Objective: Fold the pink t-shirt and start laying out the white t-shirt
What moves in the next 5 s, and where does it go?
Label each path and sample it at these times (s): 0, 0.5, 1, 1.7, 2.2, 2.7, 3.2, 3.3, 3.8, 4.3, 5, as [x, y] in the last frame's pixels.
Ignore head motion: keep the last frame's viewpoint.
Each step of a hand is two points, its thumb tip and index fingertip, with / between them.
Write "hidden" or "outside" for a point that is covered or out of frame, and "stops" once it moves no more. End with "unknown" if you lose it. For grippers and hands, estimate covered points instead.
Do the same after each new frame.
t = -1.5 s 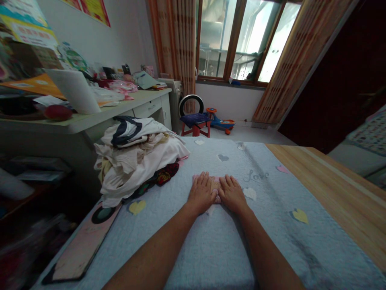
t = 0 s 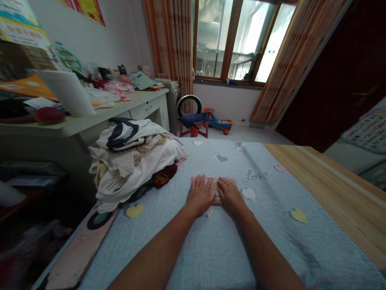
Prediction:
right hand: [219, 188]/[215, 182] [218, 188]/[218, 179] [220, 187]/[221, 176] [221, 188]/[218, 182] [218, 188]/[217, 180] [221, 186]/[218, 180] [221, 187]/[219, 179] [222, 188]/[219, 179] [219, 188]/[215, 182] [217, 189]/[216, 180] [222, 186]/[221, 179]

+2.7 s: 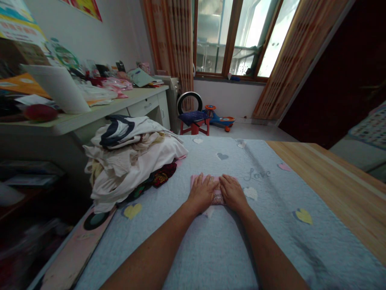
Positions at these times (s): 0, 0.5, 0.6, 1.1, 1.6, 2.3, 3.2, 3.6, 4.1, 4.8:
right hand: [221, 185]/[219, 179] [222, 186]/[220, 177] [222, 187]/[220, 177] [220, 187]/[216, 181] [218, 187]/[217, 178] [223, 185]/[222, 177] [221, 186]/[222, 176] [221, 187]/[227, 176] [222, 185]/[218, 185] [221, 186]/[217, 181]

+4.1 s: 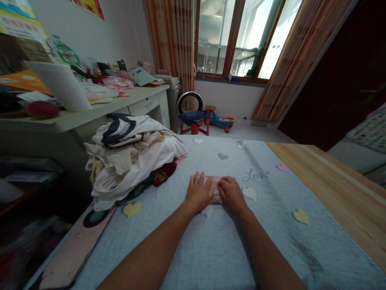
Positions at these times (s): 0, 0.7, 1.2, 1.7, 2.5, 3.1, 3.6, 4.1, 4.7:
pink t-shirt: [215, 189] [216, 189] [215, 190] [215, 189] [214, 190] [213, 190] [212, 189] [212, 189] [206, 185]
right hand: [221, 185]/[218, 185] [220, 186]/[217, 181] [220, 186]/[218, 178] [219, 187]/[223, 176] [227, 184]/[234, 176] [223, 185]/[222, 179] [223, 185]/[223, 178] [223, 185]/[222, 181] [203, 177]/[202, 183]

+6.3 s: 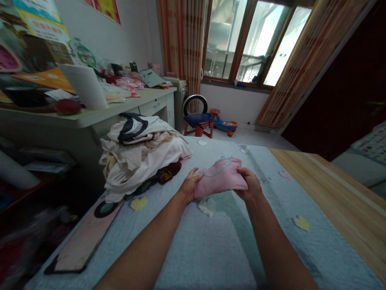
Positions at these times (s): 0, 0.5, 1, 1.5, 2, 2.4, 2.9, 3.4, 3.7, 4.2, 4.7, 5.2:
pink t-shirt: [221, 178] [217, 190] [219, 191] [219, 191] [214, 191] [213, 190] [212, 191] [212, 191] [212, 191] [213, 191] [216, 191] [218, 191]
left hand: [204, 174]/[200, 167] [202, 181]/[207, 174] [203, 183]/[208, 176] [219, 196]/[221, 187] [204, 182]/[208, 177] [199, 177]/[199, 175] [198, 177]/[198, 174] [198, 176]/[198, 174] [198, 175]/[197, 174] [205, 180]/[207, 180] [213, 191]/[212, 180] [215, 192]/[218, 185]
right hand: [234, 170]/[231, 168] [233, 184]/[232, 181] [237, 184]/[237, 182] [223, 189]/[223, 182] [222, 187]/[219, 183] [219, 189]/[217, 181] [219, 188]/[216, 182] [214, 191]/[212, 182] [214, 191]/[212, 181] [214, 190]/[214, 181] [224, 187]/[221, 183] [224, 188]/[224, 179]

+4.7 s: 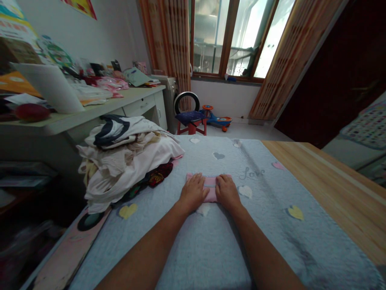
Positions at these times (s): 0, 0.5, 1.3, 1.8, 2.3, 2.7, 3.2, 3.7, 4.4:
left hand: [207, 189]/[205, 178] [209, 190]/[211, 182] [215, 192]/[212, 180] [214, 193]/[212, 181] [213, 192]/[212, 180] [213, 192]/[212, 181] [213, 192]/[212, 180] [213, 192]/[212, 180] [210, 190]/[211, 180]
right hand: [218, 184]/[215, 180] [218, 185]/[218, 176] [216, 186]/[214, 177] [217, 186]/[223, 173] [217, 185]/[216, 176] [215, 186]/[220, 173] [218, 183]/[215, 178] [218, 185]/[216, 175] [214, 182]/[211, 180]

